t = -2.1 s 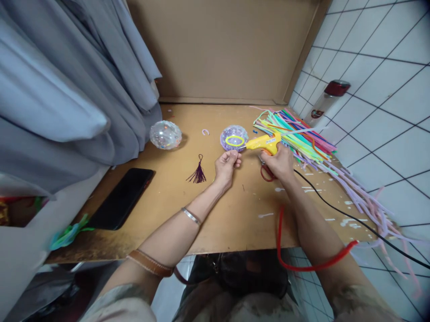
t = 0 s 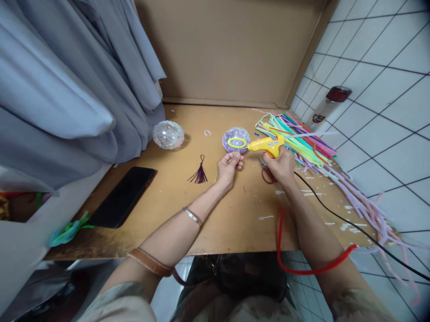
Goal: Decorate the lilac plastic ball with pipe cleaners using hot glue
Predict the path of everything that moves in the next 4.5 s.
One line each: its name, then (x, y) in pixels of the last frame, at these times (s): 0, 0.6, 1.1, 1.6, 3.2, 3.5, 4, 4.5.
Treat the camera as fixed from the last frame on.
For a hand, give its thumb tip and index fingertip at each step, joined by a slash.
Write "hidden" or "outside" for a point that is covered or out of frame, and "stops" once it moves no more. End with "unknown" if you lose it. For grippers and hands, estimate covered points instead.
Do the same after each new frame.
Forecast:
yellow hot glue gun: (269, 144) (268, 145) (289, 147) (289, 152) stops
right hand: (264, 153)/(270, 151) (264, 154)/(270, 151) (283, 151)/(292, 151) (285, 156)/(297, 156) (238, 138)/(238, 128) (240, 138)/(244, 129) stops

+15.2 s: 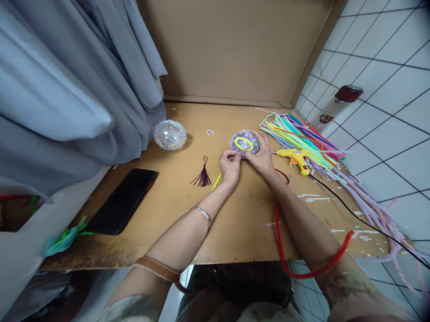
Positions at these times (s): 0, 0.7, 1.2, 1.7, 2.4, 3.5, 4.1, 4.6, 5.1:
left hand: (242, 150)/(235, 154) (237, 153)/(233, 153) (235, 142)/(235, 145) (230, 145)/(228, 151) (240, 146)/(229, 146) (235, 144)/(225, 145) (234, 144)/(226, 145) (234, 144)/(226, 145) (240, 148)/(227, 143)

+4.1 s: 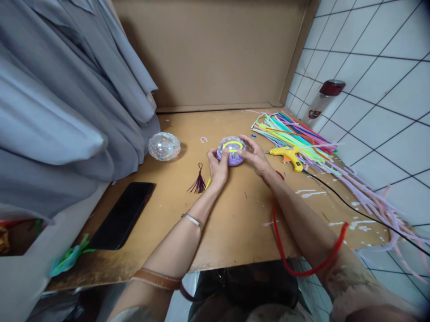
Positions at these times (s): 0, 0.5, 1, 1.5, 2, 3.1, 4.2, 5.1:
red pipe cleaner: (300, 275) (300, 275) (300, 275) (300, 275) (300, 275) (300, 275) (316, 290) (298, 290)
left hand: (225, 148)/(218, 150) (226, 148)/(219, 150) (231, 151)/(219, 148) (234, 153)/(220, 147) (232, 151)/(221, 147) (220, 151)/(216, 147) (312, 294)/(288, 250) (303, 262)/(304, 259)
right hand: (236, 152)/(236, 136) (234, 154)/(235, 136) (235, 154)/(236, 136) (235, 154)/(238, 135) (235, 155)/(238, 134) (251, 143)/(249, 144) (257, 156)/(254, 157) (279, 144)/(275, 145)

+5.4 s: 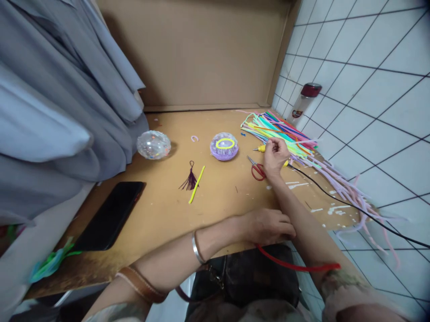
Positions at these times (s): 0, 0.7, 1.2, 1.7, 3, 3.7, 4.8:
red pipe cleaner: (282, 264) (265, 233) (243, 213) (230, 197) (234, 175) (229, 190) (232, 192)
left hand: (292, 242)/(290, 242) (272, 205)/(274, 209) (256, 185)/(263, 193) (236, 170)/(243, 172) (232, 158)/(235, 162) (235, 169)/(238, 168) (234, 182)/(234, 185)
right hand: (271, 141)/(268, 142) (260, 149)/(257, 149) (261, 150)/(259, 151) (255, 151)/(252, 152) (264, 142)/(259, 151) (241, 162)/(239, 163) (238, 162)/(240, 167)

